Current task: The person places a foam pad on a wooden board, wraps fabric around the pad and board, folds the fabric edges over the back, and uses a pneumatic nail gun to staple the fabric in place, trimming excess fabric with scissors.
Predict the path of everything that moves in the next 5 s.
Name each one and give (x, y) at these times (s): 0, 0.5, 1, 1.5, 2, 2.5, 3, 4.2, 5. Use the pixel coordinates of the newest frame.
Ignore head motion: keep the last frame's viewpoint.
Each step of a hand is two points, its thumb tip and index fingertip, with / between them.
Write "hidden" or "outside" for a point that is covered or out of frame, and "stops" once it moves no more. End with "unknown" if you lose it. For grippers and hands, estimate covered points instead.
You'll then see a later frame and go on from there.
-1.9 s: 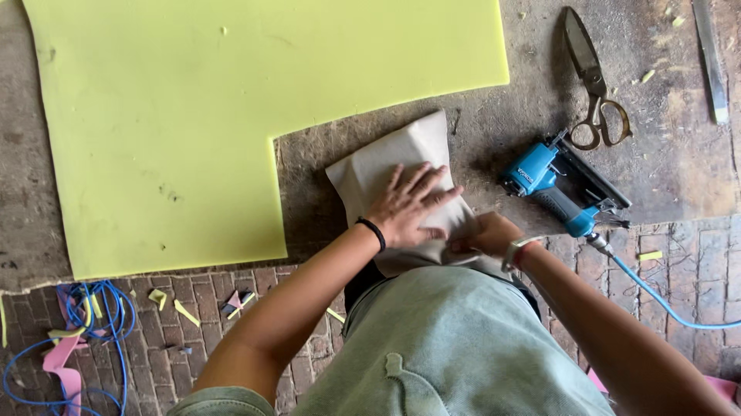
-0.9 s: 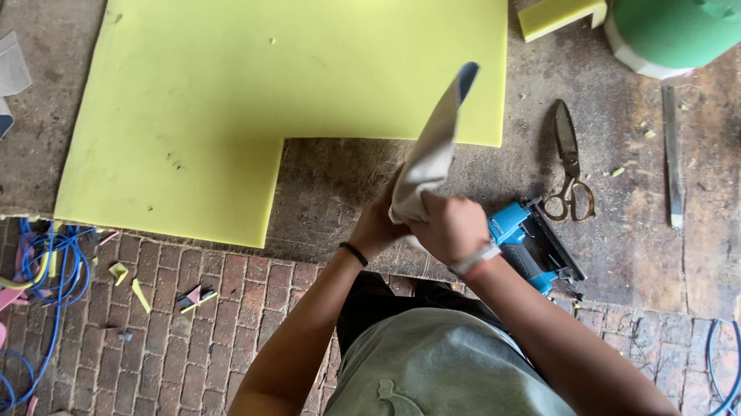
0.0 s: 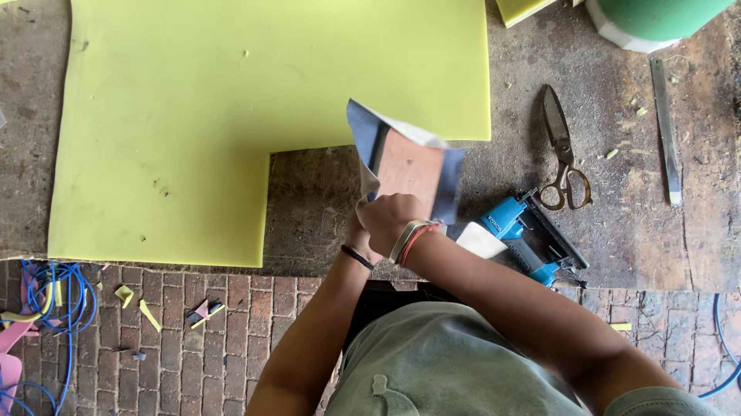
fabric-wrapped padded wooden board: (405, 168) (406, 181) (405, 192) (403, 197) (400, 198) (410, 191) (404, 191) (402, 190) (391, 186)
large metal scissors: (562, 153) (562, 153) (562, 153) (565, 146) (570, 165) (485, 236) (469, 236) (545, 156) (546, 163)
left hand: (370, 199)/(382, 191) (390, 205)/(385, 174) (391, 210)/(381, 177) (385, 209)/(380, 189) (385, 213)/(373, 183) (405, 227)/(380, 183) (402, 227)/(381, 186) (395, 218)/(372, 192) (397, 224)/(352, 168)
right hand: (381, 238)/(378, 221) (385, 241)/(390, 230) (395, 209)/(400, 216) (548, 190)/(569, 171) (569, 206)/(591, 213) (515, 266)/(522, 260) (498, 270)/(518, 257) (559, 177)/(563, 163) (388, 165)/(390, 155)

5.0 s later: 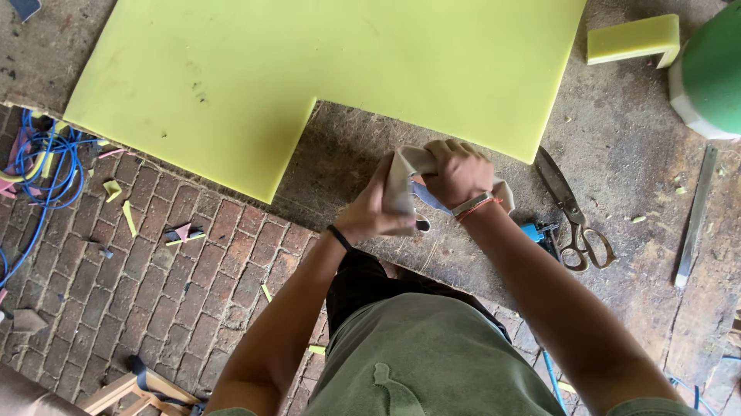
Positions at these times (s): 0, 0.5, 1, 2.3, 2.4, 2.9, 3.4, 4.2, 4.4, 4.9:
fabric-wrapped padded wooden board: (419, 185) (418, 176) (416, 181) (415, 180) (414, 182) (419, 192) (452, 174) (432, 176) (430, 175) (429, 171)
left hand: (412, 222)/(389, 154) (377, 177)/(380, 169) (371, 193)/(374, 194) (359, 140)/(356, 130) (370, 129)/(361, 118) (402, 125)/(392, 132) (409, 156)/(408, 156) (387, 206)/(391, 203) (377, 172)/(391, 172) (398, 164)/(392, 137)
right hand: (423, 163)/(428, 154) (440, 157)/(446, 141) (424, 160)/(432, 144) (408, 184)/(416, 178) (409, 182)/(411, 180) (400, 184)/(404, 193) (397, 170)/(411, 178) (399, 174)/(411, 167) (411, 175)/(417, 165) (402, 173)/(410, 157)

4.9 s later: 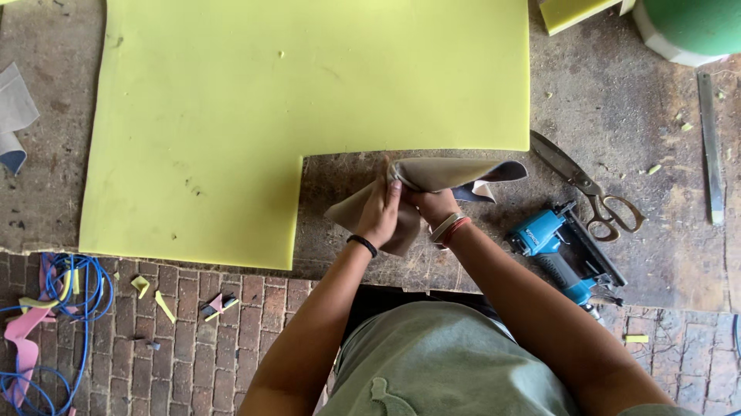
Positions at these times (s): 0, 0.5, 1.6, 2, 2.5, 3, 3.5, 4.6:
fabric-wrapped padded wooden board: (426, 179) (424, 176) (422, 186) (422, 182) (409, 178) (415, 181) (408, 225) (380, 197)
blue pneumatic staple gun: (564, 254) (564, 254) (577, 259) (538, 242) (440, 226) (486, 233) (517, 237) (517, 237)
left hand: (395, 183)/(380, 158) (396, 178)/(379, 153) (393, 189)/(372, 156) (393, 189)/(374, 155) (388, 202)/(369, 160) (391, 197)/(375, 158) (417, 201)/(422, 192) (339, 204)/(337, 184)
right hand: (401, 190)/(403, 171) (419, 182)/(419, 183) (491, 238)/(508, 222) (509, 259)/(537, 247) (428, 221)/(423, 222) (468, 239)/(478, 231) (421, 200)/(429, 160) (398, 170)/(389, 164)

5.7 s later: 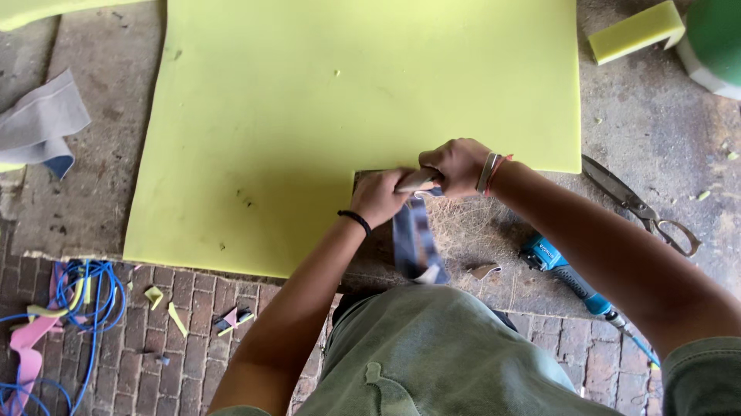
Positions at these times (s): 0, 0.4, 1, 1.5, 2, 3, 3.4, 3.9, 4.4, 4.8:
fabric-wrapped padded wooden board: (415, 220) (432, 223) (431, 220) (428, 213) (421, 216) (438, 224) (421, 222) (423, 220) (425, 226) (426, 225)
large metal scissors: (641, 209) (641, 209) (641, 209) (641, 209) (641, 209) (641, 214) (610, 210) (461, 277) (460, 273) (461, 269)
blue pneumatic staple gun: (562, 272) (562, 272) (562, 272) (571, 257) (464, 212) (530, 254) stops
left hand: (413, 187)/(416, 175) (420, 211)/(422, 199) (413, 196)/(419, 173) (413, 188)/(417, 169) (418, 187)/(422, 166) (414, 220)/(405, 197) (386, 209)/(395, 192) (403, 219)/(405, 213) (404, 216)/(405, 218) (409, 216)/(408, 218)
right hand: (435, 179)/(432, 173) (436, 189)/(434, 188) (475, 218)/(476, 210) (551, 275)/(575, 242) (473, 220)/(451, 200) (653, 257)/(665, 229) (594, 243)/(610, 252) (473, 316)/(471, 328) (454, 305)/(467, 319) (452, 304)/(465, 316)

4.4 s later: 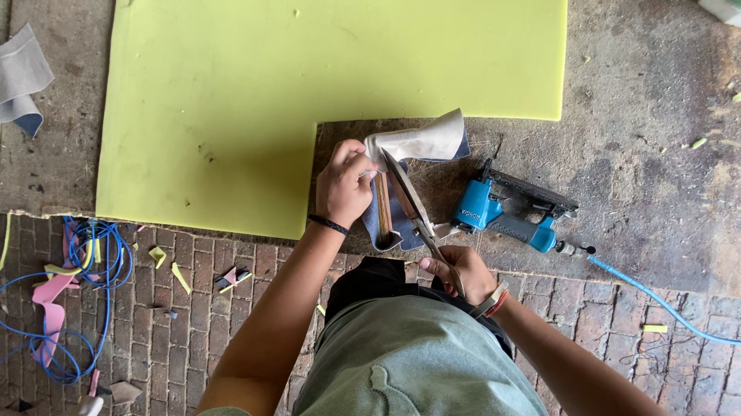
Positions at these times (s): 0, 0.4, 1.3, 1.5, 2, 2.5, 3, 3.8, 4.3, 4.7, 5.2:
fabric-wrapped padded wooden board: (391, 179) (392, 178) (390, 180) (390, 176) (390, 179) (386, 170) (390, 176) (408, 186) (412, 185) (412, 177) (387, 184)
large metal scissors: (423, 228) (424, 223) (547, 133) stops
blue pneumatic staple gun: (509, 208) (509, 208) (509, 208) (509, 208) (507, 209) (438, 182) (453, 205) (501, 220) (501, 220) (501, 220) (487, 208)
left hand: (370, 169)/(369, 171) (374, 169)/(371, 171) (385, 143)/(391, 127) (389, 144)/(389, 137) (389, 147)/(399, 132) (401, 134)/(408, 127) (402, 142)/(412, 132) (404, 148)/(404, 151) (411, 168)/(405, 137) (402, 159)/(383, 135) (371, 149)/(358, 144)
right hand: (422, 261)/(437, 276) (420, 260)/(435, 273) (529, 171)/(553, 184) (536, 171)/(553, 165) (482, 228)/(509, 183) (436, 225)/(459, 198) (453, 217)/(445, 185) (404, 163)/(409, 170) (413, 175)/(407, 172) (405, 156)/(400, 156) (460, 235)/(478, 182)

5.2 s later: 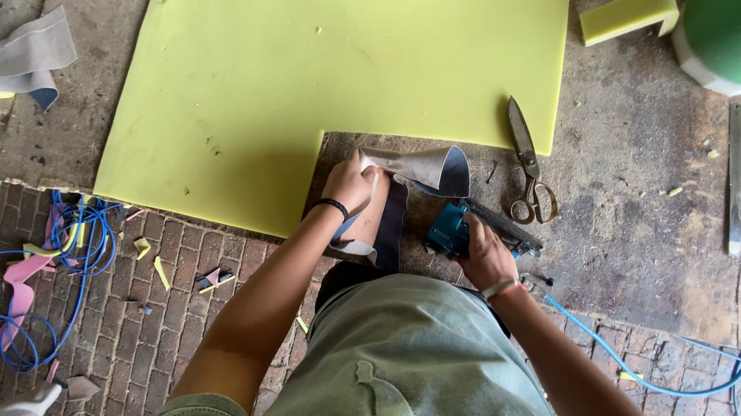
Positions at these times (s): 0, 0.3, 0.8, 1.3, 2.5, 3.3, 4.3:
fabric-wrapped padded wooden board: (384, 202) (386, 203) (384, 212) (380, 211) (396, 207) (390, 194) (379, 176)
large metal scissors: (529, 164) (529, 164) (529, 164) (529, 164) (529, 164) (542, 162) (413, 226)
blue pneumatic staple gun: (477, 235) (439, 209) (404, 196) (399, 198) (505, 225) stops
left hand: (373, 167)/(361, 161) (378, 172)/(361, 161) (366, 177)/(357, 167) (368, 185)/(357, 169) (330, 208)/(336, 183) (360, 204)/(381, 193) (354, 171)/(361, 166)
right hand: (449, 259)/(470, 210) (426, 218)/(441, 202) (396, 206)/(409, 194) (392, 208)/(408, 199) (437, 165)/(435, 152) (538, 197)/(552, 187) (424, 260)/(440, 248)

